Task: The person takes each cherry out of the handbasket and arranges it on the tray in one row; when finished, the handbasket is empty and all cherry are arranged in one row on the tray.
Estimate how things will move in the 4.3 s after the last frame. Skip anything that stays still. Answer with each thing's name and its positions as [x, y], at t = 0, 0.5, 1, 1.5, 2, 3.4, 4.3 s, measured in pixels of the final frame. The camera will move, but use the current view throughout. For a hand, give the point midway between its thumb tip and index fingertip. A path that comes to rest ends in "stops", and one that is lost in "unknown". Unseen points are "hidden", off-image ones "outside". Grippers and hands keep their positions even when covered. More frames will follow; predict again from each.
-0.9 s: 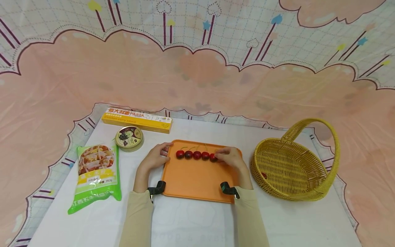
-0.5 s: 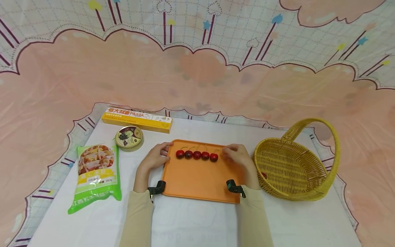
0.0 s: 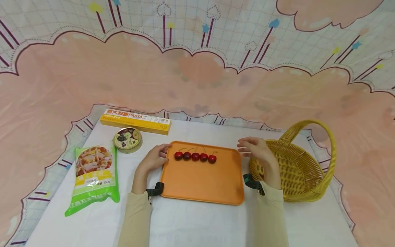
red cherry: hidden hidden hidden hidden [260, 169] [242, 146] hidden
right hand: [236, 142] [257, 149] [261, 162] [255, 169] [252, 166] [238, 143] unknown

